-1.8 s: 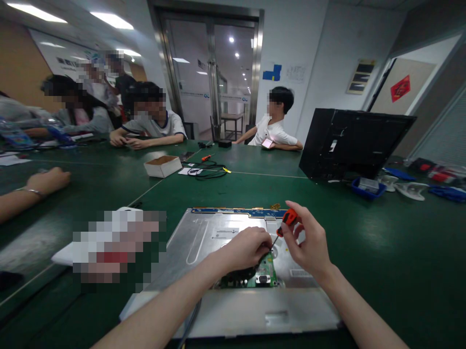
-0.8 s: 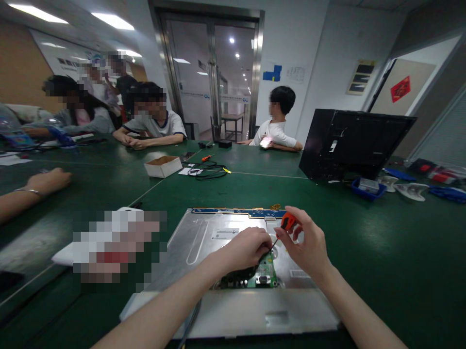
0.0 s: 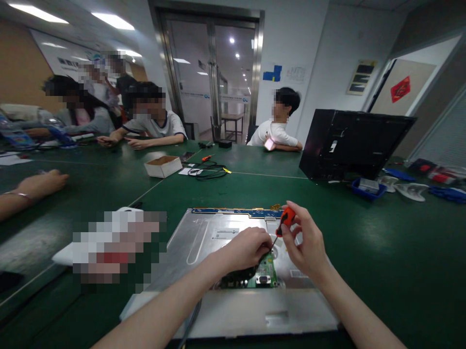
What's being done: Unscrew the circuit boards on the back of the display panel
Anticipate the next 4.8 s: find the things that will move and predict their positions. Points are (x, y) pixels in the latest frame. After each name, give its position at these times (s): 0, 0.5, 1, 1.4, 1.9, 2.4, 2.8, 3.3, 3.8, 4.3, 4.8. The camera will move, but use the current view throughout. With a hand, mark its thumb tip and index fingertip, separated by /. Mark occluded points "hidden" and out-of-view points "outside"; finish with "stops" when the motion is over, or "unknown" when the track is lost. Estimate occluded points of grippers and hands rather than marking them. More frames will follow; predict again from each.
right hand: (285, 226)/(285, 204) (282, 224)/(285, 207) (282, 222)/(283, 207) (284, 222)/(288, 207) (288, 221)/(283, 202) (286, 224)/(289, 209) (283, 223)/(287, 207) (287, 220)/(284, 206) (285, 222)/(294, 211) (285, 224)/(295, 213) (286, 222)/(289, 210)

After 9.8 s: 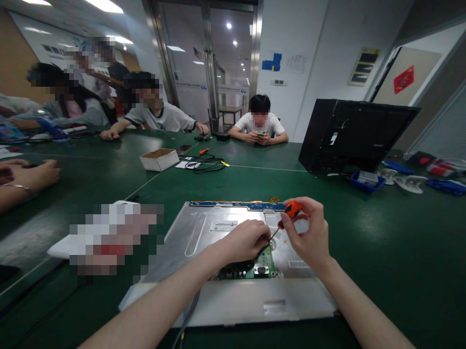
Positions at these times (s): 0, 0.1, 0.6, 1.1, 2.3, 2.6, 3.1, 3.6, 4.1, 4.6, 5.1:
orange and black screwdriver: (285, 219) (285, 219) (281, 218) (281, 214) (280, 215) (284, 218) (280, 215) (284, 218) (280, 216) (275, 214) (276, 216)
right hand: (282, 215)/(293, 201) (283, 215)/(293, 200) (281, 217)/(286, 197) (287, 213)/(285, 191) (284, 214)/(283, 195) (280, 215)/(292, 199) (285, 213)/(284, 194) (282, 215)/(294, 197) (282, 215)/(286, 196) (266, 209)/(273, 208) (264, 213)/(279, 214)

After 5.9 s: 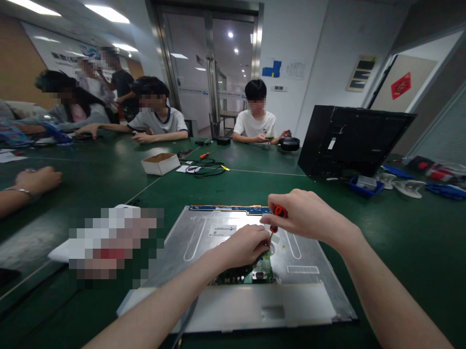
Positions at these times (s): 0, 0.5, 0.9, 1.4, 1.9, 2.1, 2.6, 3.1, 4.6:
right hand: (265, 220)/(276, 217) (267, 214)/(274, 213) (263, 218)/(273, 213) (268, 215)/(275, 214) (272, 219)/(270, 213) (268, 219)/(272, 215) (276, 215)/(274, 211) stops

